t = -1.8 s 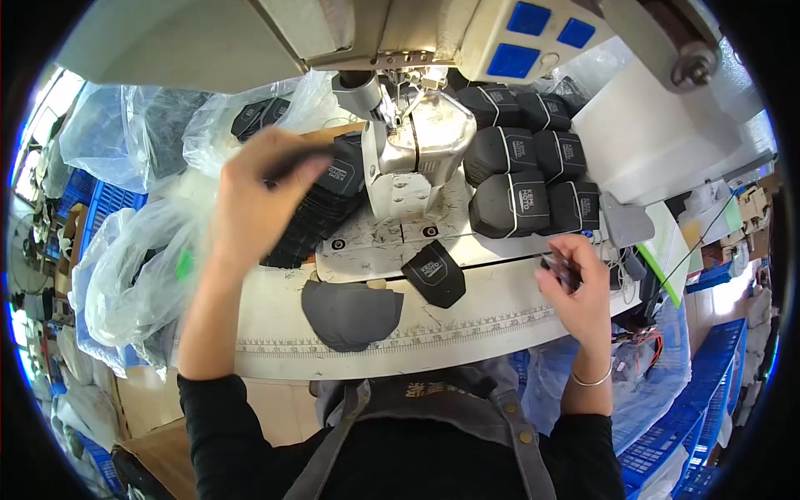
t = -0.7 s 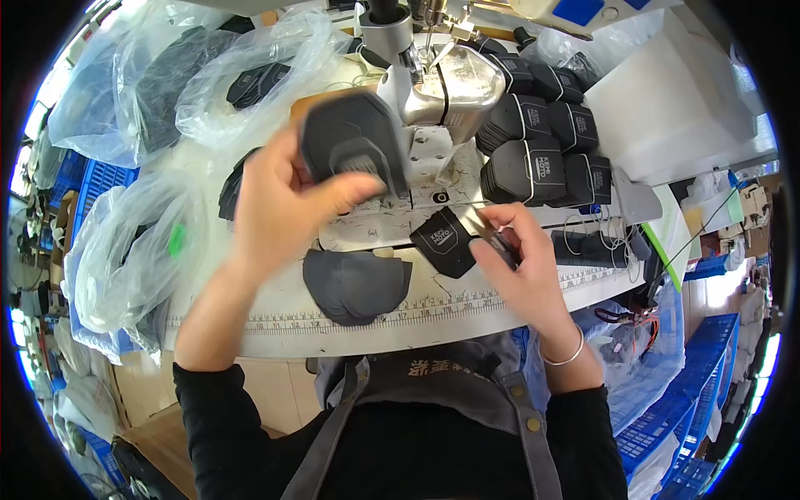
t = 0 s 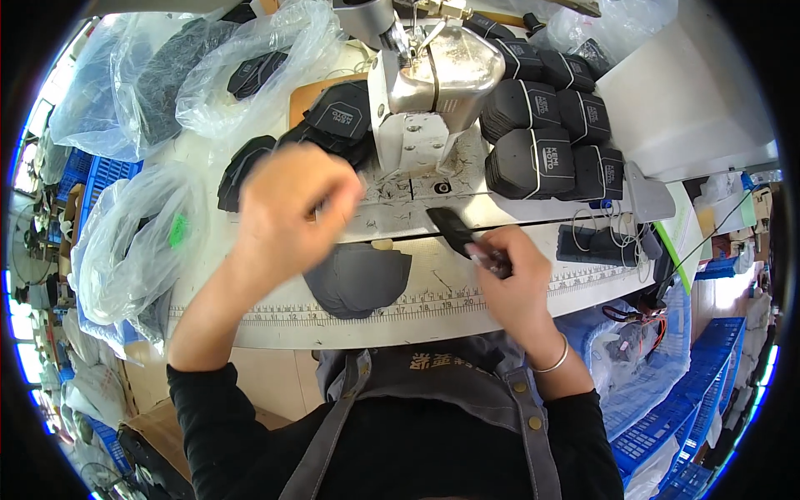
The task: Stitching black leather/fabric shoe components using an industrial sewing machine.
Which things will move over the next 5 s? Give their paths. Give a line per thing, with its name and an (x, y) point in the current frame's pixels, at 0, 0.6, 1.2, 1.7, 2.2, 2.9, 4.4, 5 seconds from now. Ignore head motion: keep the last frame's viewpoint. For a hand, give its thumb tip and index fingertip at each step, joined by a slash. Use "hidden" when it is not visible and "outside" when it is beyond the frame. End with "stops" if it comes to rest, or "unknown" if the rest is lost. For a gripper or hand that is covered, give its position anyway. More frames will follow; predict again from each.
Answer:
black leather panel with white logo: (452, 231) (462, 241) (440, 256) (432, 278) (418, 292) (417, 298) (363, 135) (359, 127)
grey fabric backing piece: (371, 279) (376, 284) hidden hidden (456, 263) (456, 277) hidden hidden
metal thread snips: (492, 259) (534, 262) (540, 268) (535, 282) (529, 295) (528, 307) (482, 121) (479, 124)
left hand: (350, 208)/(340, 185) (371, 288)/(375, 263) (415, 238)/(421, 205) (422, 280)/(415, 251) (415, 284)/(408, 272) (417, 290)/(386, 279) (376, 70)/(388, 77) (355, 65)/(378, 62)
right hand: (474, 258)/(487, 249) (496, 259)/(498, 251) (477, 270)/(486, 270) (467, 292)/(482, 288) (455, 303)/(474, 297) (456, 310)/(478, 310) (422, 128)/(416, 149) (419, 124)/(414, 146)

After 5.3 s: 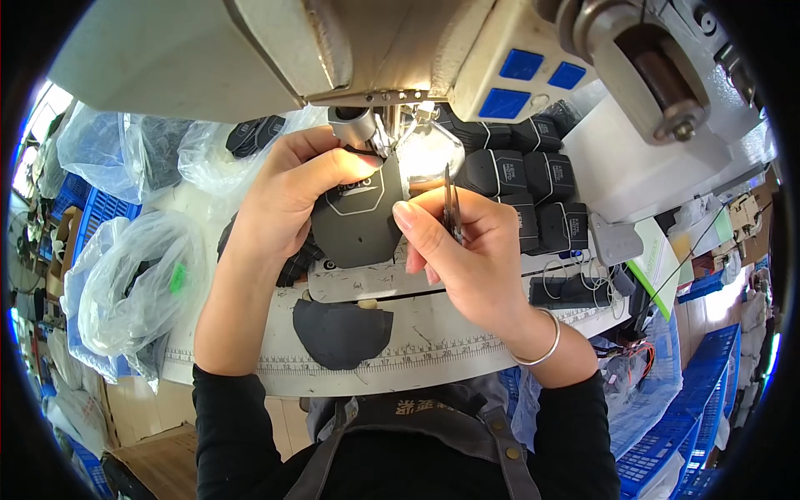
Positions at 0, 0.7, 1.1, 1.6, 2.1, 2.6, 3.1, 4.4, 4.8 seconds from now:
black leather panel with white logo: (358, 210) (351, 194) (348, 190) (351, 183) (352, 179) (350, 187) (348, 190) (348, 168) (342, 156)
grey fabric backing piece: hidden (318, 239) hidden hidden hidden hidden hidden hidden (329, 192)
metal thread snips: (451, 209) (453, 208) (450, 204) (465, 218) (621, 238) (614, 238) (626, 272) (601, 287) (596, 289)
right hand: (403, 214)/(399, 226) (401, 214)/(395, 222) (400, 208)/(393, 219) (418, 223)/(408, 230) (605, 221)/(614, 243) (602, 225)/(613, 252) (616, 245)/(615, 269) (585, 264)/(588, 284) (580, 266)/(581, 286)

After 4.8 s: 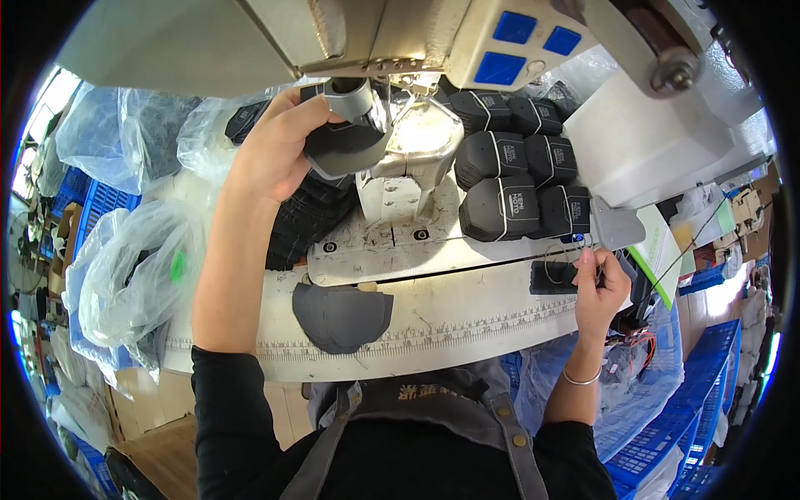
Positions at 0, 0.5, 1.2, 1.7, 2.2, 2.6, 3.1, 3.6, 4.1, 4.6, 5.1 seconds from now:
black leather panel with white logo: (342, 135) (342, 124) (346, 130) (342, 129) (340, 131) (334, 121) (323, 115) (319, 124) (340, 139) (332, 147) (331, 147)
grey fabric backing piece: (330, 171) (348, 166) (365, 177) (362, 169) (373, 173) hidden hidden hidden (334, 165) (341, 200) (341, 200)
metal thread snips: (599, 275) (578, 280) (454, 221) (452, 221) (457, 222) (456, 222) (454, 222) (455, 222) (452, 219) (435, 226) (430, 229)
left hand: (340, 100)/(360, 96) (351, 131)/(358, 137) (352, 139)/(359, 144) (351, 138)/(360, 140) (352, 146)/(357, 140) (356, 134)/(359, 133) (354, 132)/(356, 129) (358, 147)/(361, 147) (315, 103)/(333, 108) (358, 143)/(360, 140) (359, 156)/(362, 151)
right hand: (583, 251)/(585, 271) (558, 257)/(566, 274) (446, 182)/(437, 155) (449, 181)/(441, 159) (453, 188)/(444, 165) (455, 186)/(446, 165) (452, 186)/(445, 166) (453, 188)/(443, 163) (450, 182)/(438, 161) (446, 195)/(427, 161) (438, 199)/(425, 163)

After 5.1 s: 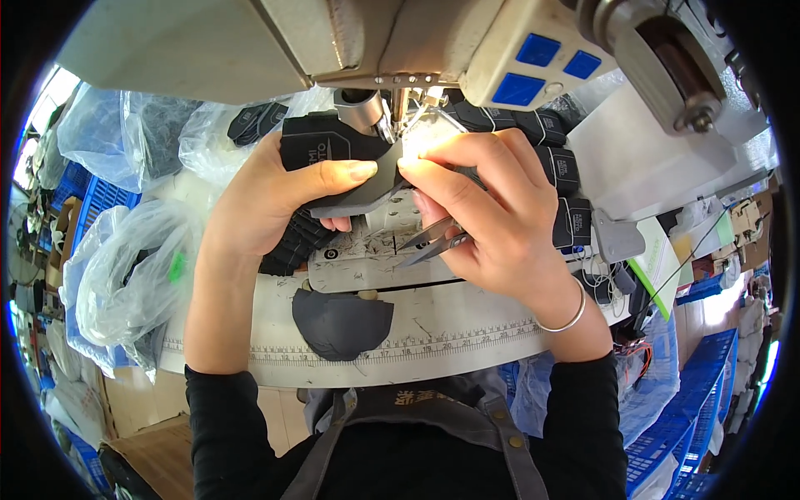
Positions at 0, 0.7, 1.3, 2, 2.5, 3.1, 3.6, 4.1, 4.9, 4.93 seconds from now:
black leather panel with white logo: (336, 156) (334, 138) (329, 134) (338, 165) (349, 184) (344, 178) (347, 163) (352, 167) (358, 165) (358, 165)
grey fabric backing piece: (345, 210) (351, 183) (349, 177) (372, 192) (393, 203) (378, 207) (385, 190) hidden hidden hidden
metal thread snips: (434, 241) (440, 245) (443, 245) (469, 248) (441, 206) (427, 268) (431, 268) (434, 268) (429, 251) (429, 249)
left hand: (364, 166)/(367, 161) (358, 144)/(371, 135) (354, 138)/(365, 141) (339, 114)/(354, 123) (377, 158)/(368, 159) (362, 167)/(364, 161) (362, 140)/(372, 146) (370, 151)/(365, 167) (379, 184)/(363, 195) (381, 183)/(363, 198)
right hand: (442, 211)/(431, 176) (447, 209)/(435, 175) (449, 209)/(435, 177) (432, 223)/(426, 213) (398, 208)/(402, 243) (433, 211)/(435, 179) (438, 210)/(439, 181) (443, 205)/(436, 183) (440, 193)/(443, 181) (440, 193)/(443, 182)

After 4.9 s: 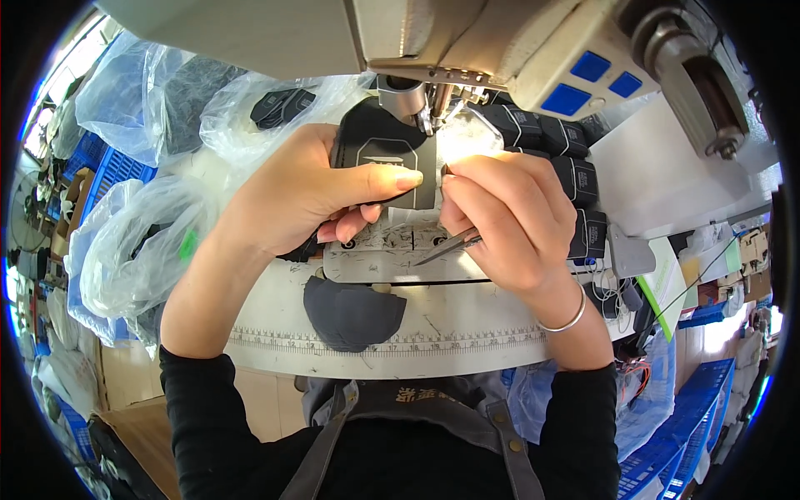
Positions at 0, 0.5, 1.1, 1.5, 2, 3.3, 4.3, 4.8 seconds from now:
black leather panel with white logo: (388, 156) (389, 158) (379, 128) (374, 113) stops
metal thread snips: (450, 246) (461, 260) (464, 261) (462, 262) (626, 258) hidden (568, 314) (616, 323)
left hand: (410, 177)/(389, 190) (413, 180)/(402, 182) (406, 144)/(398, 157) (398, 121)/(402, 130) (398, 118)/(397, 127) (396, 131)/(402, 139) (393, 129)/(392, 130) (401, 123)/(396, 121)
right hand: (465, 192)/(470, 181) (467, 203)/(472, 179) (469, 205)/(474, 180) (471, 204)/(474, 178) (616, 244)/(627, 264) (746, 274)/(743, 261) (561, 285)/(561, 278) (619, 291)/(615, 282)

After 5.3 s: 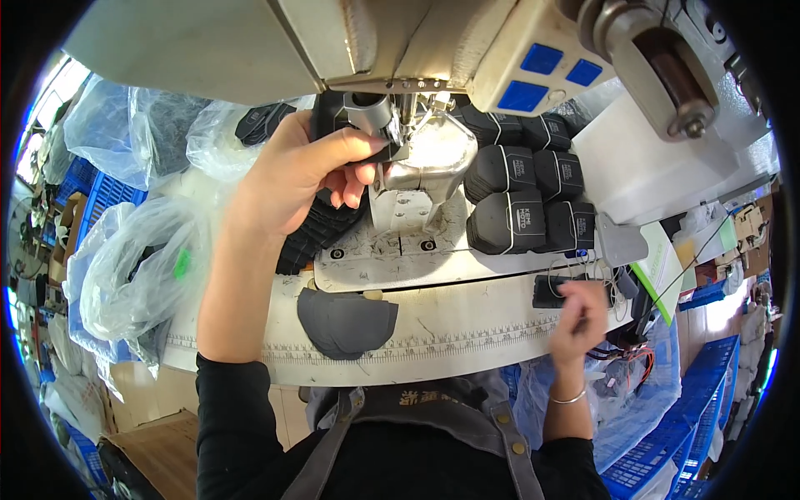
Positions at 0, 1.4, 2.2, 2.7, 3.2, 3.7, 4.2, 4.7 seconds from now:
black leather panel with white logo: (348, 125) (311, 113) (337, 386) (378, 423) (385, 409) (340, 328) (338, 134) (357, 148)
metal thread snips: (581, 325) (549, 312) (513, 365) (465, 394) (439, 358) (487, 306) (487, 305) (521, 332)
left hand: (367, 137)/(375, 151) (344, 123)/(348, 142) (366, 404)/(368, 383) (392, 418)/(402, 420) (396, 402)/(406, 403) (341, 343)/(344, 324) (334, 138)/(322, 148) (358, 152)/(352, 132)
right hand: (575, 293)/(574, 286) (537, 291)/(535, 284) (497, 340)/(495, 330) (460, 399)/(462, 365) (440, 369)/(434, 344) (488, 306)/(494, 281) (493, 303)/(495, 287) (457, 308)/(453, 287)

